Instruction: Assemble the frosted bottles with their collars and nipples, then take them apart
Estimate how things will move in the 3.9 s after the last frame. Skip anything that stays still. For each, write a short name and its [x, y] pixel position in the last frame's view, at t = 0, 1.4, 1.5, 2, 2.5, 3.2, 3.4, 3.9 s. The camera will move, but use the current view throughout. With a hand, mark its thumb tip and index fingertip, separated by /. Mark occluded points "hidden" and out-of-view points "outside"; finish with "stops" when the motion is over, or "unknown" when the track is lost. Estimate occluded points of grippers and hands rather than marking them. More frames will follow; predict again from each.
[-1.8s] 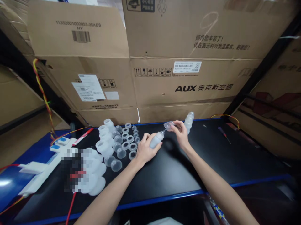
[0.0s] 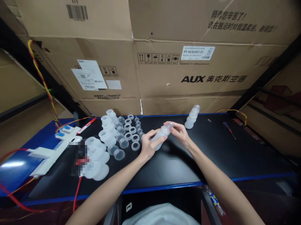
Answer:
frosted bottle with collar and nipple: [160, 136] [179, 120] [179, 120] [181, 119] stops
clear bottle cap: [168, 127] hidden hidden hidden hidden [184, 113] stops
frosted collar ring: [135, 146] [135, 146] [135, 146] [135, 146] [135, 146] [141, 143] [143, 142] [148, 140]
clear nipple: hidden [145, 146] [145, 146] [145, 146] [145, 146] [145, 146] [145, 146] [155, 132]
left hand: [166, 136]/[163, 131] [173, 153]/[175, 153] [172, 152]/[175, 152] [172, 152]/[174, 154] [171, 152]/[173, 152] [160, 141]/[157, 146] [148, 132]/[148, 133] [148, 143]/[146, 144]
right hand: [169, 128]/[164, 124] [178, 120]/[182, 106] [178, 120]/[181, 107] [180, 121]/[183, 107] [174, 123]/[174, 112] [154, 141]/[151, 140] [146, 151]/[145, 145] [156, 133]/[157, 131]

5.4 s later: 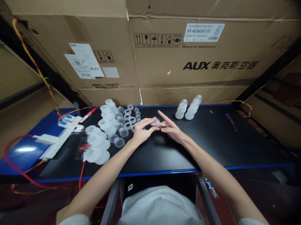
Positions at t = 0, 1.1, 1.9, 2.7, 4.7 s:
frosted collar ring: [157, 124] [161, 126] [161, 128] [163, 123] [166, 120]
clear nipple: [159, 123] [161, 125] [161, 126] [166, 121] [170, 117]
frosted bottle: [101, 156] [101, 156] [106, 157] [155, 131] [160, 125]
left hand: [159, 126]/[157, 119] [160, 132]/[162, 126] [113, 155]/[98, 150] [158, 124]/[164, 126] [163, 127]/[162, 119]
right hand: [161, 131]/[157, 111] [163, 122]/[160, 122] [159, 124]/[159, 123] [170, 121]/[166, 119] [111, 152]/[114, 147]

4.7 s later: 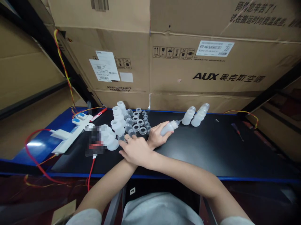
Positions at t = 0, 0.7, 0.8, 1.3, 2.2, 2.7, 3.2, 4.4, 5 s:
frosted collar ring: [174, 125] [173, 124] [173, 124] [172, 124] [171, 125] [171, 123] [169, 121] [180, 113] [180, 113]
clear nipple: [178, 122] [181, 128] [180, 127] [175, 121] hidden hidden hidden hidden hidden
frosted bottle: [168, 129] [170, 129] [171, 130] [166, 129] [166, 132] [165, 128] [169, 127] [179, 117] [179, 117]
clear bottle cap: hidden [149, 124] [170, 114] [176, 121] [175, 122] [174, 121] [171, 118] [182, 110] [182, 110]
frosted collar ring: [143, 131] [143, 131] [143, 131] [143, 131] [143, 131] [143, 131] [143, 131] [143, 131] [150, 136]
clear nipple: [158, 129] [158, 129] [158, 129] [158, 129] [158, 129] [158, 129] [158, 129] [158, 129] [168, 127]
left hand: [172, 131]/[170, 124] [171, 133]/[172, 127] [171, 133]/[171, 126] [169, 131]/[167, 122] [168, 128]/[169, 126] [170, 131]/[167, 122] [167, 131]/[166, 120] [147, 119]/[146, 121] [150, 136]/[150, 135]
right hand: [121, 152]/[123, 148] [159, 118]/[158, 112] [174, 112]/[171, 109] [178, 118]/[176, 115] [177, 121]/[172, 116] [172, 120]/[172, 114] [167, 126]/[170, 112] [158, 132]/[157, 130] [157, 129]/[156, 126]

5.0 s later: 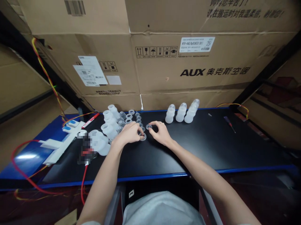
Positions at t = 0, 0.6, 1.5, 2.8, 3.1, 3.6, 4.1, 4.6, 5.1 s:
frosted collar ring: [142, 137] [153, 128] [155, 124] [155, 128] [156, 129] [156, 129] [156, 132] [154, 134] [160, 120]
clear nipple: [149, 127] [157, 121] [158, 123] [150, 128] [153, 127] [155, 126] [160, 131] [158, 136] [172, 120]
frosted bottle: [103, 148] [103, 148] [103, 148] [103, 148] [103, 148] [103, 148] [105, 137] [103, 149] [151, 124]
left hand: [143, 137]/[143, 136] [155, 130]/[155, 131] [157, 128]/[155, 121] [156, 131]/[159, 122] [155, 130]/[156, 121] [146, 122]/[147, 119] [113, 131]/[108, 124] [108, 150]/[97, 147] [157, 127]/[155, 120]
right hand: [149, 129]/[148, 126] [156, 122]/[157, 118] [158, 123]/[156, 116] [156, 127]/[155, 123] [156, 128]/[154, 125] [157, 131]/[155, 125] [155, 134]/[155, 130] [152, 135]/[152, 125] [161, 123]/[162, 114]

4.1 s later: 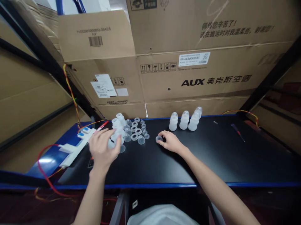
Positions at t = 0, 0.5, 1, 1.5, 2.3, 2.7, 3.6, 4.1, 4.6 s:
frosted collar ring: [159, 139] [157, 140] [162, 127] [163, 132] [163, 138] [166, 132] [156, 127] [159, 126] [156, 128]
clear nipple: [159, 137] [157, 139] [164, 126] hidden hidden hidden [154, 122] [158, 122] [153, 125]
frosted bottle: [112, 142] [110, 154] [155, 131] [157, 139] [159, 145] [164, 140] [161, 133] stops
clear bottle cap: [141, 140] [141, 140] [141, 140] [141, 140] [141, 140] hidden hidden [148, 142] [145, 126]
left hand: [119, 137]/[116, 130] [114, 154]/[105, 152] [160, 133]/[158, 127] [162, 137]/[160, 131] [165, 144]/[165, 138] [160, 140]/[161, 133] [153, 135]/[152, 138] [154, 143]/[153, 136] [145, 127]/[144, 123]
right hand: [158, 141]/[158, 136] [156, 142]/[155, 131] [163, 130]/[164, 121] [162, 130]/[166, 133] [162, 134]/[167, 137] [163, 129]/[167, 124] [157, 137]/[159, 130] [159, 135]/[161, 127] [160, 136]/[160, 127]

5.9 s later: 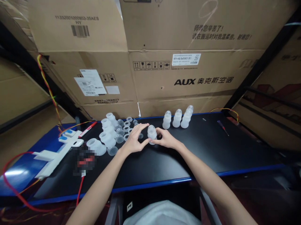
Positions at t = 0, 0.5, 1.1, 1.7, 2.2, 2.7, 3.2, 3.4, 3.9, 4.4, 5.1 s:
frosted collar ring: [151, 132] [219, 103] [198, 115] stops
frosted bottle: [152, 137] [207, 109] [195, 120] stops
clear bottle cap: [151, 129] [224, 100] [199, 113] stops
frosted collar ring: hidden hidden [131, 131] [135, 133] [139, 129] [144, 129] [150, 136] [150, 139] [151, 141] [152, 136] [152, 139]
clear nipple: [141, 136] [141, 136] [141, 136] [141, 136] [142, 139] [149, 133] [149, 136] [148, 138] [149, 139] [149, 134] [148, 138]
left hand: [148, 138]/[148, 125] [140, 134]/[140, 135] [134, 132]/[137, 129] [137, 138]/[138, 133] [140, 131]/[140, 125] [143, 128]/[146, 124] [150, 138]/[153, 133] [151, 142]/[154, 135] [152, 146]/[154, 138] [153, 141]/[153, 133] [146, 133]/[147, 136]
right hand: [151, 142]/[151, 134] [205, 110]/[200, 107] [193, 121]/[201, 114] [154, 135]/[150, 133] [146, 142]/[142, 138] [153, 130]/[153, 129] [149, 136]/[153, 131] [148, 139]/[151, 133] [147, 141]/[149, 137] [150, 136]/[150, 129] [149, 141]/[148, 137]

